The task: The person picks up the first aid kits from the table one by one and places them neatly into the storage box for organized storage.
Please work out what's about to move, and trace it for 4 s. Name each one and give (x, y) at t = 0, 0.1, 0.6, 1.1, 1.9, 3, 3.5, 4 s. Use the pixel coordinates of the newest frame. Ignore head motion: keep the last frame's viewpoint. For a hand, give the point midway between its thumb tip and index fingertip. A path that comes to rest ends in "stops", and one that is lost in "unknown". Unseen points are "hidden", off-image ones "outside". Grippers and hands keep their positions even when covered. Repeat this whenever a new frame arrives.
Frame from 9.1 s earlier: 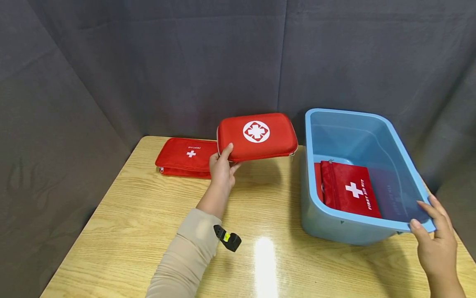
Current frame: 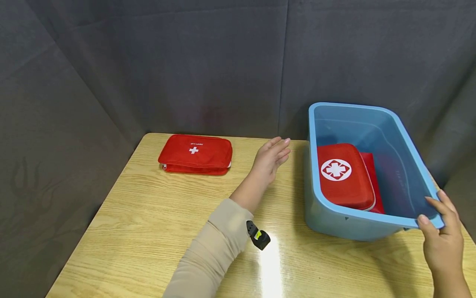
left hand: (283, 140) (278, 141) (257, 149) (239, 157) (217, 164) (181, 168) (183, 165) (186, 166)

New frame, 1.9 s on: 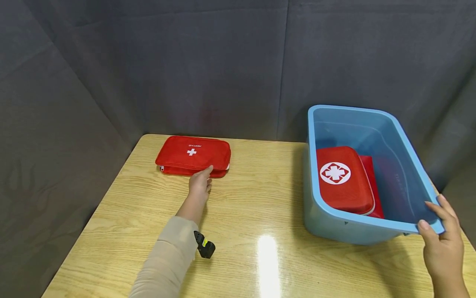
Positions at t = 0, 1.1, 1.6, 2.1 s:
left hand: (215, 166) (179, 170) (181, 167) (184, 168)

